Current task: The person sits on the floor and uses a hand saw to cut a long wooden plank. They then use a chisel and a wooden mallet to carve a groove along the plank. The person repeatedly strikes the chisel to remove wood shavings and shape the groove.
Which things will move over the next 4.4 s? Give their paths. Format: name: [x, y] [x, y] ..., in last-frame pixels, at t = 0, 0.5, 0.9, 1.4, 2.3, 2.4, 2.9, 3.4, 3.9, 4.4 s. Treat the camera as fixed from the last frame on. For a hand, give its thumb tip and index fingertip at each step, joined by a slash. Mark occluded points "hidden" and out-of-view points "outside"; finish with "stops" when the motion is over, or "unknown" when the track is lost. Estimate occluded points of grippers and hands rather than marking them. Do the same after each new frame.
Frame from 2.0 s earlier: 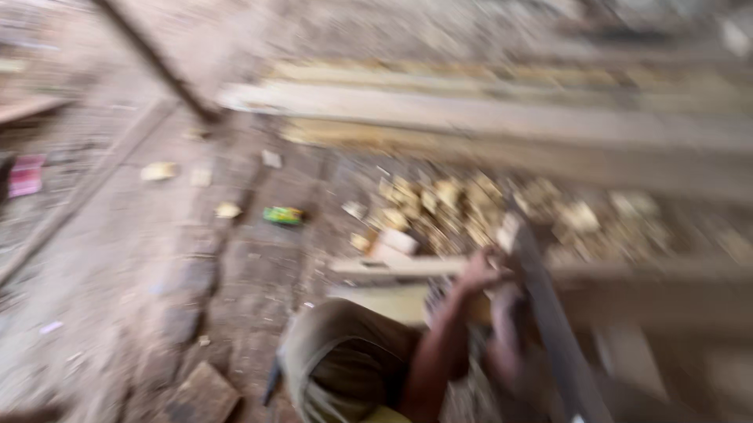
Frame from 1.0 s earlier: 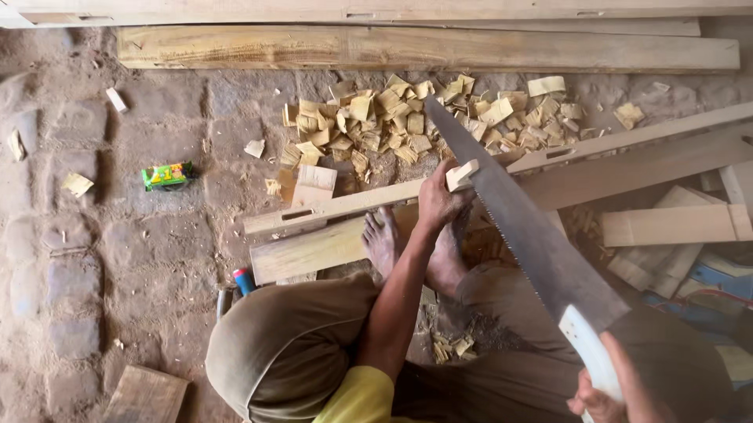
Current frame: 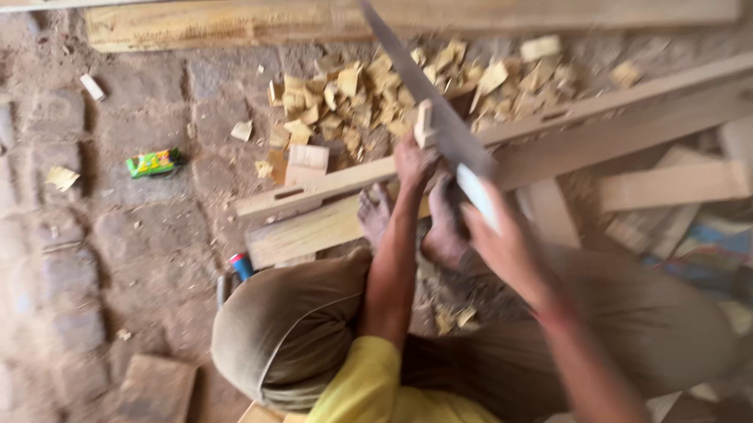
hand saw with white handle: [440, 121] [438, 107] [525, 216] [532, 217] [486, 147] [456, 97] [544, 254] [452, 88] [438, 65] [591, 253]
short wooden rail with tenon ends: [425, 136] [430, 132] [437, 136] [456, 141] [458, 141] [453, 133] [442, 132] [455, 139] [452, 130] [444, 107]
left hand: [442, 134]/[429, 126] [452, 136]/[433, 119] [458, 143]/[435, 122] [460, 141]/[450, 117] [472, 146]/[456, 125] [467, 140]/[453, 119] [459, 129]/[445, 115] [470, 139]/[453, 110] [470, 133]/[455, 115] [453, 122]/[440, 106]
right hand: [467, 211]/[475, 177] [462, 187]/[472, 152] [583, 354]/[589, 315] [586, 354]/[604, 314] [511, 251]/[522, 217] [479, 186]/[489, 155] [586, 399]/[596, 370] [485, 182]/[497, 151] [471, 160]/[482, 138] [659, 334]/[680, 306]

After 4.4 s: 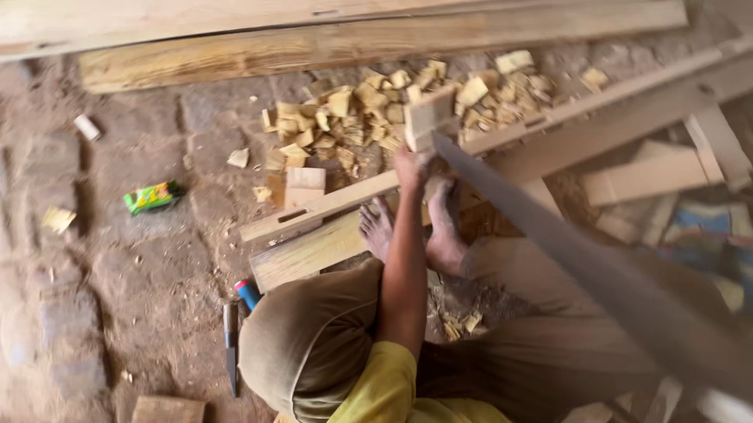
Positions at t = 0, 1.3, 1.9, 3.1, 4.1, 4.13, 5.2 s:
hand saw with white handle: [576, 256] [473, 173] [470, 173] [496, 227] [496, 217] [495, 217] [442, 139]
short wooden rail with tenon ends: [428, 132] [374, 177] [376, 168] [379, 166] [388, 169] [388, 169] [384, 163]
left hand: [438, 144]/[424, 130] [428, 168]/[417, 142] [417, 154]/[425, 137] [417, 158]/[431, 145] [423, 155]/[434, 146] [423, 156]/[433, 148] [418, 155]/[423, 140]
right hand: [647, 326]/[661, 298] [506, 249]/[507, 235] [496, 243]/[498, 237] [536, 306]/[533, 276] [544, 328]/[550, 307] [543, 326]/[550, 311] [447, 186]/[454, 162]

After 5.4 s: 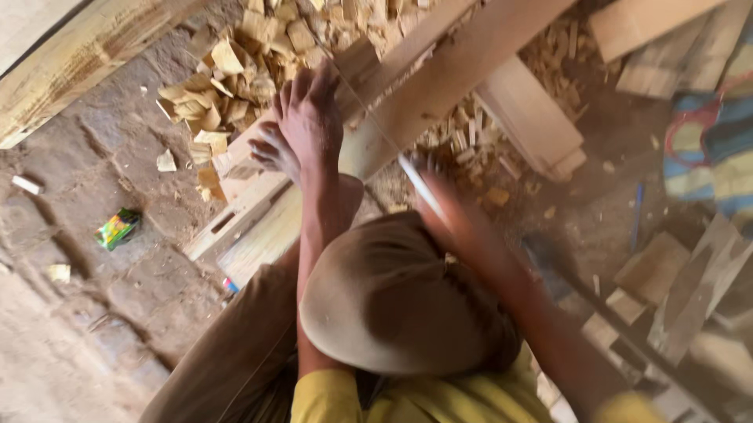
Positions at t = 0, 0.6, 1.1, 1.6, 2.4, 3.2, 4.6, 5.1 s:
hand saw with white handle: [371, 120] [342, 85] [502, 111] [482, 99] [690, 100] [610, 117] outside [406, 106]
short wooden rail with tenon ends: [294, 115] [296, 111] [297, 121] [317, 156] [338, 144] [329, 127] [317, 121] [311, 123]
left hand: [333, 79]/[331, 65] [326, 86]/[329, 65] [342, 109]/[327, 78] [346, 169]/[339, 98] [361, 123]/[367, 98] [342, 117]/[355, 81] [350, 114]/[340, 80] [343, 79]/[339, 53]
right hand: [417, 201]/[412, 174] [384, 171]/[386, 143] [496, 240]/[514, 249] [494, 228]/[506, 221] outside [707, 214]/[725, 193] outside [481, 200]/[486, 183]

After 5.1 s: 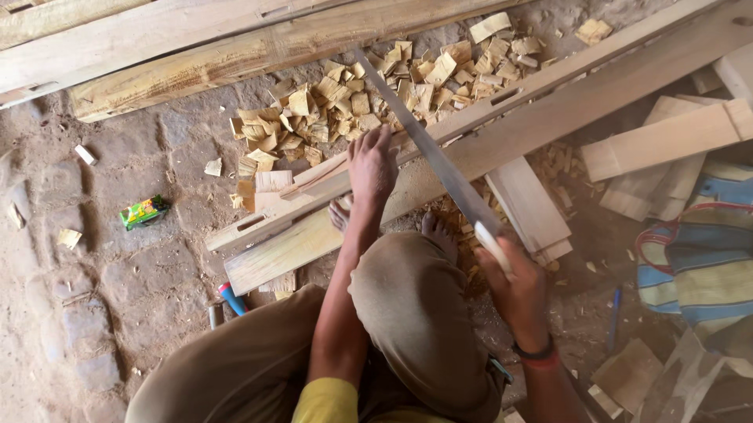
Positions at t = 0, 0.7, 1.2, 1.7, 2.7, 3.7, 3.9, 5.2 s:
hand saw with white handle: [438, 165] [410, 145] [444, 228] [418, 172] [412, 147] [415, 135] [405, 132] [451, 240]
short wooden rail with tenon ends: [351, 168] [348, 160] [349, 156] [348, 161] [350, 150] [346, 154] [349, 153] [340, 160]
left hand: [387, 141]/[389, 123] [385, 149]/[394, 135] [377, 145]/[390, 124] [386, 150]/[388, 137] [379, 143]/[388, 127] [393, 141]/[389, 121] [385, 141]/[389, 118] [367, 160]/[385, 133]
right hand: [483, 251]/[489, 240] [438, 220]/[442, 204] [484, 318]/[486, 296] [445, 255]/[449, 235] [437, 216]/[446, 211] [452, 202]/[458, 196] [440, 198]/[447, 191] [487, 322]/[484, 294]

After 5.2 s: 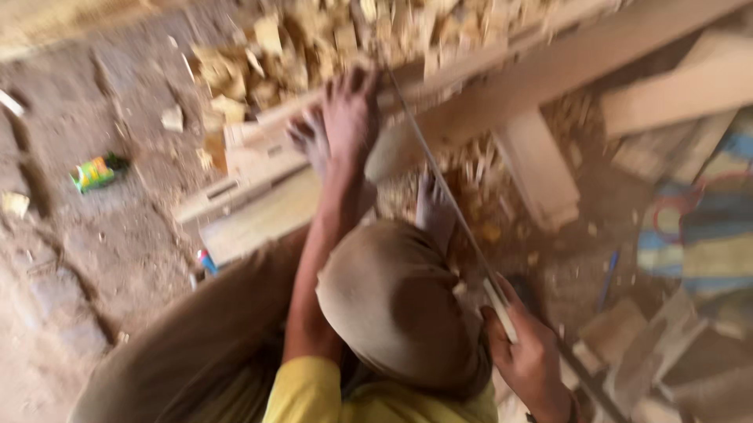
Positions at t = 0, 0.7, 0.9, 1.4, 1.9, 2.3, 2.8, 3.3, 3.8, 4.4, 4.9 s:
hand saw with white handle: [452, 206] [496, 174] [443, 32] [551, 111] [532, 160] [589, 48] [473, 95] [603, 79] [594, 152] [640, 169] [596, 195]
short wooden rail with tenon ends: [324, 108] [328, 102] [329, 103] [327, 105] [332, 109] [322, 111] [324, 103] [358, 141] [365, 151] [289, 118] outside
left hand: [356, 108]/[377, 73] [365, 90]/[374, 82] [368, 96]/[372, 81] [365, 88]/[368, 72] [368, 86]/[374, 72] [371, 90]/[367, 80] [382, 118]/[385, 99] [391, 144]/[403, 105] [380, 158]/[407, 100] [330, 142]/[315, 55] [120, 293]/[3, 274]
right hand: [488, 296]/[485, 264] [448, 283]/[455, 248] [379, 120]/[389, 90] [424, 229]/[432, 200] [459, 287]/[463, 257] [422, 164]/[436, 137] [422, 180]/[430, 175] [559, 211]/[569, 221] [566, 240]/[592, 218] [601, 253]/[632, 226] [514, 192]/[521, 163]

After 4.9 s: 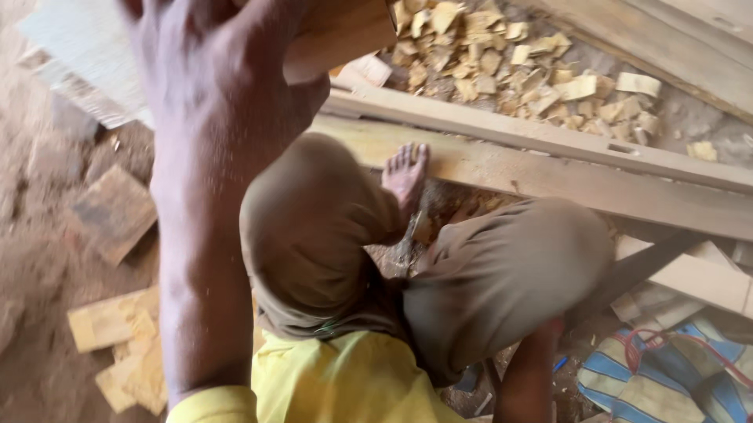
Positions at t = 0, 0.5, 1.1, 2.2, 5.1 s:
hand saw with white handle: [624, 280] [626, 248] stops
short wooden rail with tenon ends: [200, 41] [338, 168] [361, 219] [372, 182] [386, 167]
long mortised wooden plank: [612, 192] [612, 192] [612, 192] [604, 170] hidden
short pale board with tenon ends: [565, 246] [565, 246] [607, 233] hidden hidden
left hand: [307, 74]/outside [363, 192]/[385, 127] [381, 237]/[404, 203] [384, 188]/[394, 168] [389, 175]/[392, 155]
right hand: [518, 265]/[535, 247] [513, 289]/[527, 262] [609, 295]/[615, 247] [656, 169]/[652, 159] unknown

